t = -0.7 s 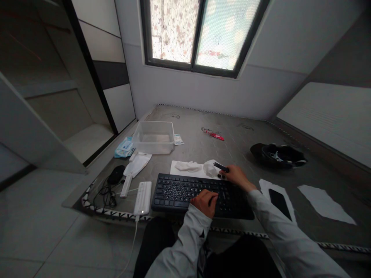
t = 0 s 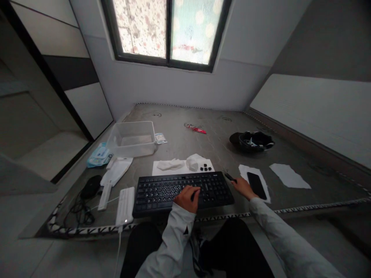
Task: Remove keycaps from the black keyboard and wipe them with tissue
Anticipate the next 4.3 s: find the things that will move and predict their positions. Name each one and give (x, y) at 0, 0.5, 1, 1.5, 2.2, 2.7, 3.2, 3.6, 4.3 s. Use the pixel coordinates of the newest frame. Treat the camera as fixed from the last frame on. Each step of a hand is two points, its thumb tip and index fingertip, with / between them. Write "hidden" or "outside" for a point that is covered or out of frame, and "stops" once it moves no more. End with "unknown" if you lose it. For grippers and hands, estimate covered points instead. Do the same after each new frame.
black stick-shaped keycap tool: (230, 178) (226, 181) (225, 181) stops
white tissue: (170, 164) (170, 164) (170, 164) (174, 164) (194, 160) (231, 178) (230, 183) (236, 183) (232, 201)
black keycap: (205, 164) (205, 164) (205, 164) (205, 164) (205, 164) (205, 164) hidden hidden (245, 221)
left hand: (198, 191)/(200, 189) (198, 190)/(201, 189) (198, 190)/(201, 189) (171, 170)/(170, 165) (206, 172)/(199, 166) (211, 166)/(212, 165) (208, 168)/(207, 164) (212, 158)/(209, 156) (254, 229)/(247, 218)
right hand: (232, 181)/(232, 182) (227, 183)/(228, 184) (228, 181)/(230, 182) (238, 179)/(235, 180) (238, 182)/(229, 178) (251, 177)/(240, 175) (249, 176)/(240, 174) (255, 177)/(246, 174) (260, 223)/(241, 218)

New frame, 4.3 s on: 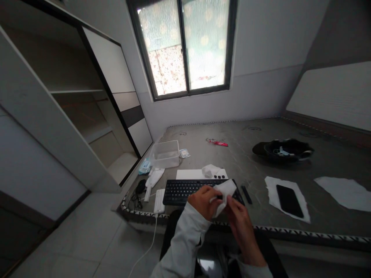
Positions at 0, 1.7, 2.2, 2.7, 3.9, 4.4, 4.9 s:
white tissue: (224, 193) (221, 222) (217, 219) (213, 222) (210, 216) (209, 215) (222, 230)
black keycap: (219, 197) hidden hidden hidden hidden (206, 224) (206, 218)
right hand: (228, 198)/(222, 198) (225, 216)/(224, 210) (222, 214)/(220, 208) (216, 217)/(211, 214) (214, 215)/(211, 212) (213, 217)/(210, 218) (223, 216)/(218, 216)

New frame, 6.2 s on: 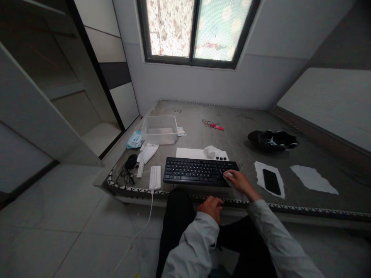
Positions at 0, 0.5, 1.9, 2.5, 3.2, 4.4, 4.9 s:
white tissue: (229, 175) (227, 175) (226, 175) (226, 174) (229, 174) (231, 215) (232, 216)
left hand: (219, 209)/(224, 204) (217, 209)/(222, 207) (221, 209)/(227, 209) (223, 211)/(229, 211) (222, 213)/(228, 213) (219, 200)/(219, 200) (221, 202)/(221, 203)
right hand: (225, 175)/(224, 175) (223, 175)/(222, 176) (223, 176)/(223, 177) (223, 176)/(224, 177) (226, 175)/(225, 175) (281, 212)/(276, 198) unknown

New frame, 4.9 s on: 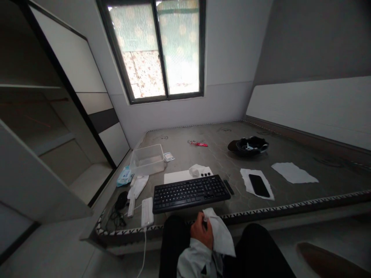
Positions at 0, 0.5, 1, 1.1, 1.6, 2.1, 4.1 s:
white tissue: (219, 232) (219, 231) (217, 225) (217, 224) (214, 221) (209, 221) (218, 226)
black keycap: (206, 175) (206, 175) (206, 175) (206, 175) (206, 169) (215, 215) hidden
left hand: (207, 219)/(208, 221) (206, 219)/(208, 219) (207, 220)/(209, 220) (208, 218)/(209, 219) (205, 217)/(207, 216) (203, 212)/(202, 206) (211, 222)/(210, 219)

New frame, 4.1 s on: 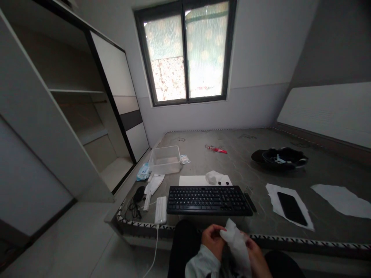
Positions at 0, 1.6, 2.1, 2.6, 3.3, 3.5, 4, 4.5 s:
white tissue: (237, 243) (228, 238) (227, 230) (229, 239) (227, 240) (225, 243) stops
black keycap: hidden hidden hidden hidden (232, 235) (239, 222) (226, 205) (227, 208)
right hand: (235, 240)/(234, 237) (231, 239)/(230, 230) (233, 237)/(228, 231) (233, 237)/(230, 230) (233, 235)/(232, 232) (239, 225)/(239, 221) (227, 207)/(226, 207) (228, 208)/(229, 208)

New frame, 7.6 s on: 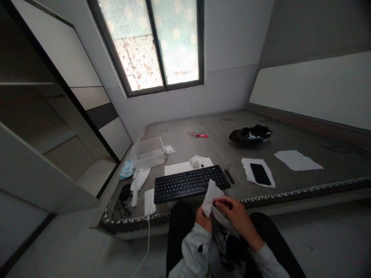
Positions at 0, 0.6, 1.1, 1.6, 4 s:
white tissue: (213, 199) (207, 209) (205, 209) (209, 211) hidden
left hand: (217, 206)/(214, 202) (207, 205)/(203, 203) stops
right hand: (216, 202)/(215, 201) (214, 204)/(209, 196) (206, 215)/(205, 208) (209, 207)/(209, 206) (215, 204)/(213, 201)

